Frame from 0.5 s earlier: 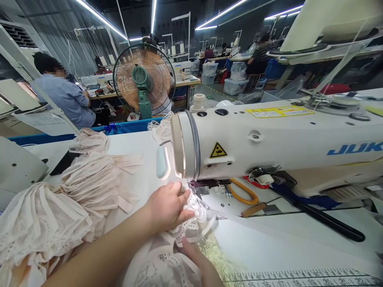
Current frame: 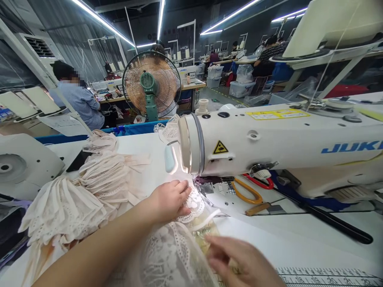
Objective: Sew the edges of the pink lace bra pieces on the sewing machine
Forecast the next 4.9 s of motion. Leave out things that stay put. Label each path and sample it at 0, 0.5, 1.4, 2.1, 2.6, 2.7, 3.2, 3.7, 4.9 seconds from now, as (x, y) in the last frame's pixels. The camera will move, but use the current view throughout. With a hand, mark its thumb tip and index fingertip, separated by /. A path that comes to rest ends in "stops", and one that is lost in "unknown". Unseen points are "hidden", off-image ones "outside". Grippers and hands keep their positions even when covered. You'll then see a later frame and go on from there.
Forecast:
pink lace bra piece: (177, 239) (173, 238) (170, 232) (172, 224) (171, 227) (170, 227) (170, 216) (169, 213) (179, 216)
left hand: (190, 213)/(191, 190) (197, 221)/(195, 192) (184, 211)/(190, 214) (192, 208)/(190, 211) (190, 207)/(190, 211) (190, 205)/(189, 208) (187, 196)/(191, 197) (186, 188)/(190, 187) (187, 191)/(182, 196)
right hand: (211, 248)/(198, 233) (220, 215)/(210, 220) (212, 210)/(207, 216) (200, 209)/(201, 211) (209, 213)/(200, 203) (208, 212)/(199, 201) (210, 208)/(201, 201) (209, 208)/(202, 202) (197, 227)/(204, 243)

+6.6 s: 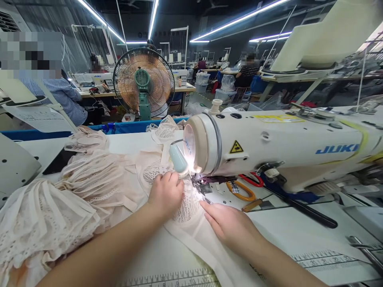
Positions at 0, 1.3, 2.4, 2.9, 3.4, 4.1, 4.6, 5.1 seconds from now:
pink lace bra piece: (183, 207) (193, 206) (188, 192) (186, 187) (177, 174) (159, 154) (161, 148) (163, 141)
left hand: (182, 193)/(180, 188) (181, 183)/(179, 183) (214, 233)/(211, 231) (203, 223)/(206, 215) (197, 203)/(199, 201) (179, 186)/(186, 181) unknown
right hand: (210, 214)/(200, 203) (226, 228)/(215, 223) (236, 235)/(215, 225) (232, 230)/(204, 209) (204, 228)/(197, 195) (223, 231)/(204, 207) (216, 224)/(203, 209) (213, 226)/(202, 213)

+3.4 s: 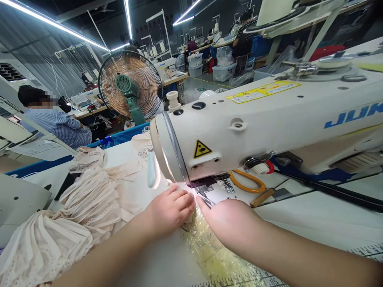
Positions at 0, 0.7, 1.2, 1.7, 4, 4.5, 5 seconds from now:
pink lace bra piece: (165, 182) (148, 162) (147, 156) (146, 149) hidden hidden hidden
left hand: (192, 209)/(196, 206) (175, 191)/(183, 183) unknown
right hand: (210, 231)/(199, 196) (230, 234)/(204, 210) (220, 227)/(204, 213) (216, 231)/(205, 215) unknown

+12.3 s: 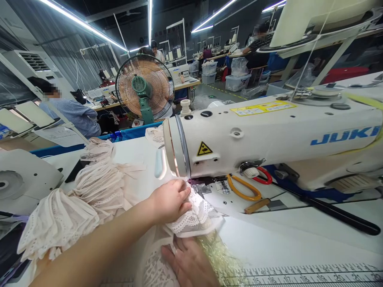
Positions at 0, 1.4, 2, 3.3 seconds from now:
pink lace bra piece: (180, 227) (172, 240) (171, 227) (162, 215)
left hand: (191, 205)/(188, 194) (198, 236)/(196, 234) (192, 212)/(196, 210) (181, 218)/(178, 221)
right hand: (176, 249)/(168, 223) (210, 226)/(207, 233) (207, 217)/(197, 215) (213, 252)/(202, 238)

